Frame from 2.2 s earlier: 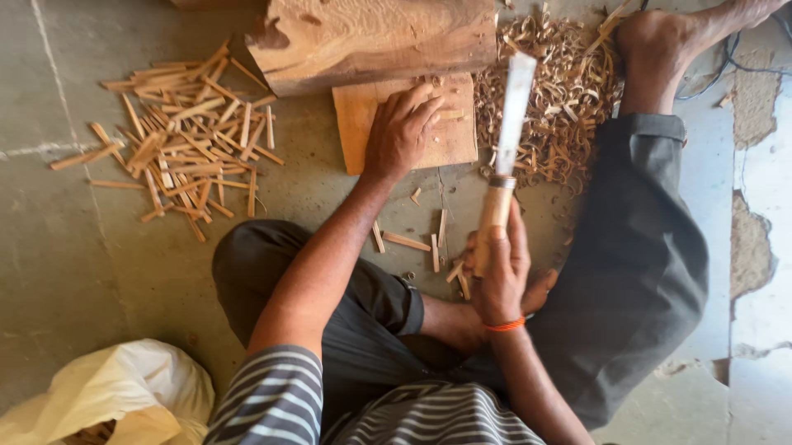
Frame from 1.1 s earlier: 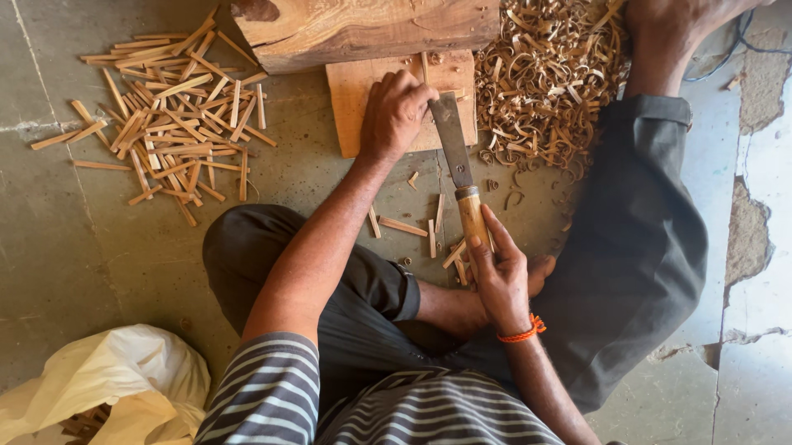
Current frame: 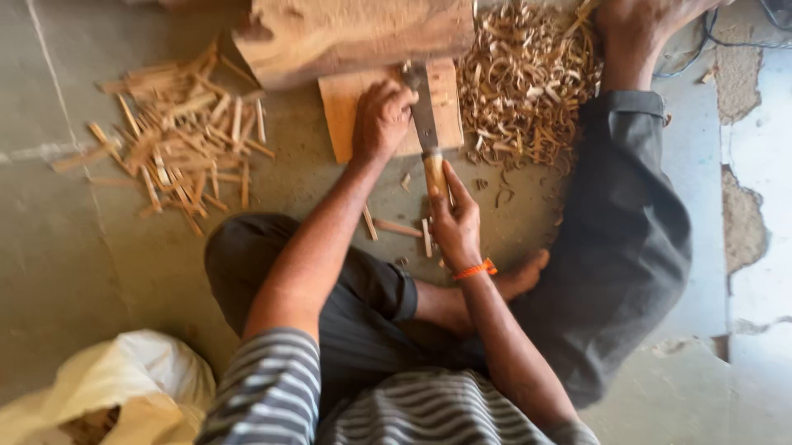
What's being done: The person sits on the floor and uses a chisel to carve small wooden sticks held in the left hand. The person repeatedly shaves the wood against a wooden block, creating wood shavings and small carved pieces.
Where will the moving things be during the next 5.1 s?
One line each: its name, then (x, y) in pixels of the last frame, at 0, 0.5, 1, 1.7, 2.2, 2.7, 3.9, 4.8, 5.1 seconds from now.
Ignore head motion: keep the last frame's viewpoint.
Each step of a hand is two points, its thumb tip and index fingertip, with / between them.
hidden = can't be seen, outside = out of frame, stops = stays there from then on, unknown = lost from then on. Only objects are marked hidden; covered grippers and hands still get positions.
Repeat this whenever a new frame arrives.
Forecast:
wooden-handled chisel: (431, 151) (454, 159) (459, 187) (448, 184) (438, 156) (459, 205) (479, 203) (468, 200) (465, 197)
small wooden stick: (407, 78) (408, 86) (408, 81) (403, 81) (406, 84) (392, 70) hidden hidden hidden
small wooden stick: (398, 227) (398, 227) (398, 227) (398, 227) (398, 227) (398, 227) (412, 236) (411, 212) (414, 132)
left hand: (411, 111)/(413, 102) (410, 107)/(410, 84) (418, 112)/(412, 93) (406, 107)/(414, 107) (415, 106)/(411, 93) (371, 77)/(371, 71) (422, 241)/(414, 213) (420, 222)/(419, 211) (412, 156)/(411, 147)
right hand: (435, 192)/(446, 164) (459, 201)/(466, 178) (468, 239)/(476, 207) (458, 231)/(468, 198) (443, 199)/(452, 168) (466, 252)/(475, 222) (501, 240)/(492, 221) (484, 238)/(480, 219) (481, 236)/(477, 218)

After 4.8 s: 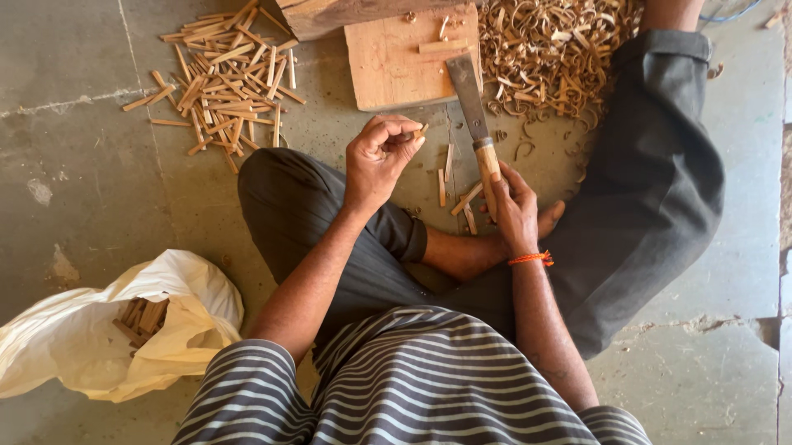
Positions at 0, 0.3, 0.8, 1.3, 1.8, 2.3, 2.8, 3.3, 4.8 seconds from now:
wooden-handled chisel: (481, 140) (480, 138) (496, 130) (492, 125) (501, 134) (463, 142) (452, 115) (449, 93) (485, 133)
small wooden stick: (412, 131) (419, 56) (425, 28) (425, 32) (426, 27) (424, 30) (420, 19) (418, 25) (427, 33)
left hand: (420, 141)/(418, 129) (419, 82)/(416, 71) (441, 70)/(433, 52) (430, 72)/(434, 48) (440, 76)/(437, 48) (422, 58)/(430, 59) (429, 60)/(434, 64) (431, 75)/(437, 67) (439, 77)/(435, 61)
right hand: (495, 176)/(495, 162) (493, 176)/(494, 162) (503, 173)/(513, 153) (499, 167)/(509, 146) (503, 182)/(515, 158) (470, 183)/(481, 161) (456, 159)/(469, 134) (455, 140)/(466, 116) (489, 179)/(502, 154)

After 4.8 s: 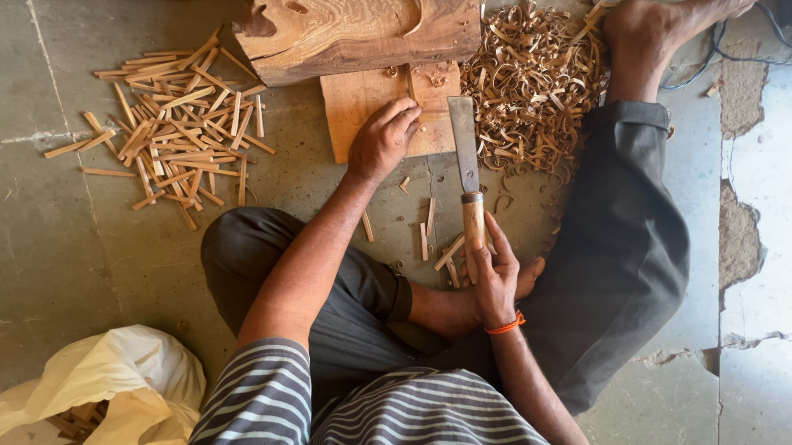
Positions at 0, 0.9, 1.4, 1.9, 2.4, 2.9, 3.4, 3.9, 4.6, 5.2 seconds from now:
wooden-handled chisel: (471, 194) (450, 207) (452, 204) (440, 180) (441, 175) (498, 185) (463, 204) (452, 199) (438, 159) (479, 198)
left hand: (420, 127)/(418, 111) (412, 119)/(416, 105) (416, 123)/(418, 121) (411, 123)/(424, 118) (420, 122)/(424, 120) (422, 125)/(425, 113) (421, 120)/(426, 101) (416, 120)/(424, 117) (419, 124)/(426, 112) (407, 82)/(407, 77)
right hand: (477, 244)/(487, 216) (455, 255)/(467, 227) (459, 250)/(470, 222) (445, 228)/(458, 200) (445, 200)/(455, 177) (502, 233)/(508, 204) (469, 253)/(481, 225) (456, 246)/(468, 217) (443, 198)/(455, 171) (478, 248)/(492, 221)

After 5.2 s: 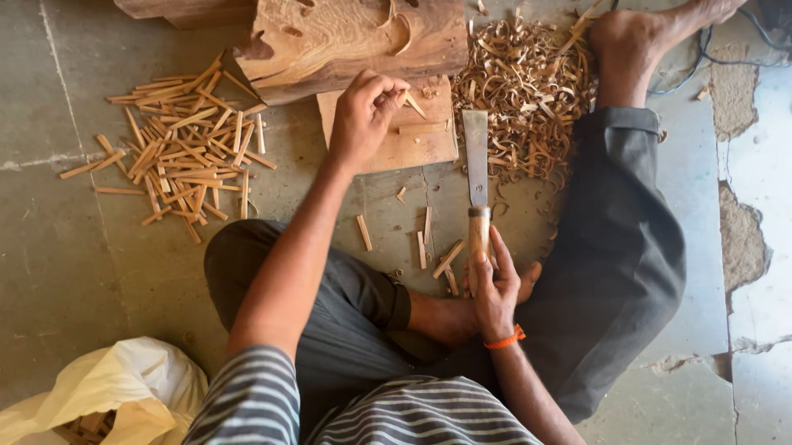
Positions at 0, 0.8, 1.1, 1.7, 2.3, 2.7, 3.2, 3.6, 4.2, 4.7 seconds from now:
wooden-handled chisel: (479, 208) (474, 211) (470, 213) (469, 209) (454, 209) (440, 170) (437, 177) (477, 202) (450, 197) (438, 166)
left hand: (405, 96)/(405, 91) (418, 114)/(420, 120) (429, 139)/(430, 132) (425, 145)/(423, 131) (422, 139)/(425, 132) (418, 140)/(426, 125) (419, 147)/(424, 129) (430, 144)/(425, 133) (424, 139)/(426, 124) (418, 135)/(422, 115)
right hand: (479, 258)/(492, 230) (476, 254)/(486, 229) (473, 256)/(482, 231) (472, 254)/(482, 228) (459, 255)/(469, 227) (444, 216)/(457, 188) (439, 213)/(451, 186) (478, 244)/(490, 218) (455, 245)/(468, 216) (446, 214)/(455, 188)

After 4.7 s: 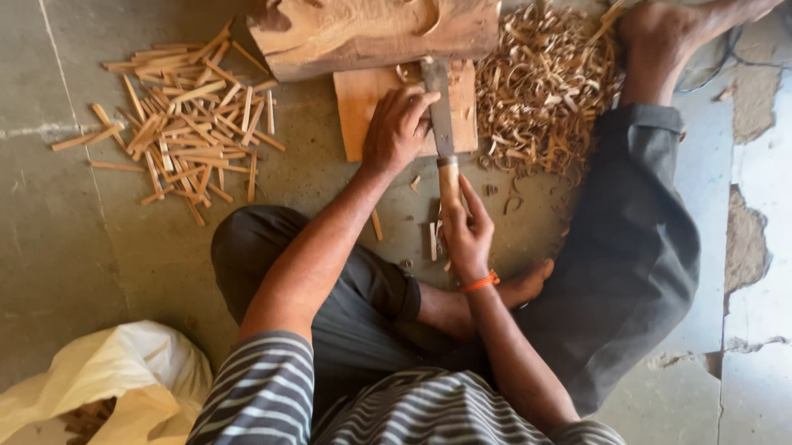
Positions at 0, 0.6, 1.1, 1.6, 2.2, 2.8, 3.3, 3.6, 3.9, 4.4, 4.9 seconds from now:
wooden-handled chisel: (445, 158) (457, 199) (450, 184) (471, 213) (456, 210) (473, 204) (466, 213) (478, 213) stops
small wooden stick: (424, 77) (423, 85) (417, 91) (409, 67) hidden hidden hidden hidden hidden hidden hidden
small wooden stick: (439, 215) (439, 215) (439, 215) (439, 215) (439, 215) (439, 215) (439, 215) (439, 215) (439, 215) (418, 208) (436, 200)
left hand: (425, 125)/(431, 103) (425, 127)/(430, 103) (427, 129)/(437, 115) (386, 82)/(386, 72) (435, 74)/(430, 63) outside (477, 77)/(483, 73) (398, 223)/(398, 219) (425, 211)/(414, 203) (411, 194)/(410, 190) (432, 199)/(425, 171)
right hand: (452, 208)/(461, 181) (463, 246)/(474, 218) (455, 212)/(465, 189) (475, 256)/(484, 228) (460, 251)/(468, 223) (478, 246)/(482, 219) (468, 256)/(475, 229) (480, 251)/(487, 226) stops

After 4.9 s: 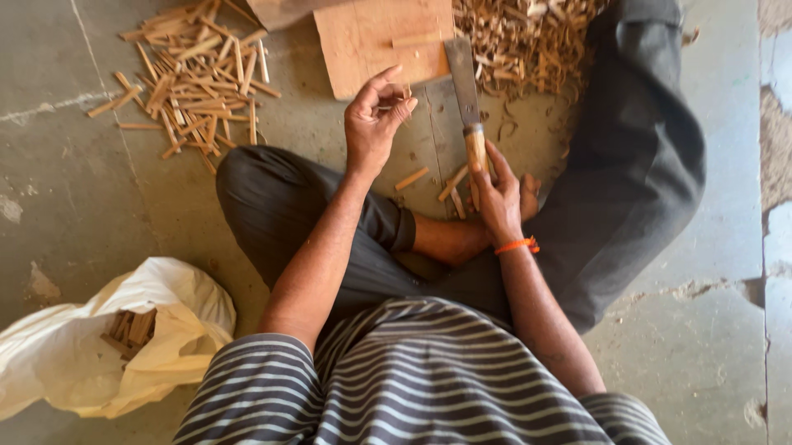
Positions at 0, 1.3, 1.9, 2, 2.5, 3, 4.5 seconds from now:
wooden-handled chisel: (471, 126) (444, 112) (443, 116) (441, 115) (434, 82) (427, 77) (455, 113)
small wooden stick: (407, 95) (400, 11) (403, 12) (402, 11) outside (388, 1) (401, 12)
left hand: (412, 105)/(400, 77) (406, 40)/(408, 24) (403, 47)/(405, 23) (404, 46)/(405, 24) (404, 35)/(408, 34) (418, 44)/(413, 28) (411, 45)/(411, 23)
right hand: (475, 166)/(485, 142) (455, 156)/(465, 131) (449, 161)/(461, 136) (451, 156)/(463, 132) (445, 137)/(454, 114) (437, 107)/(446, 85) (465, 160)/(476, 133)

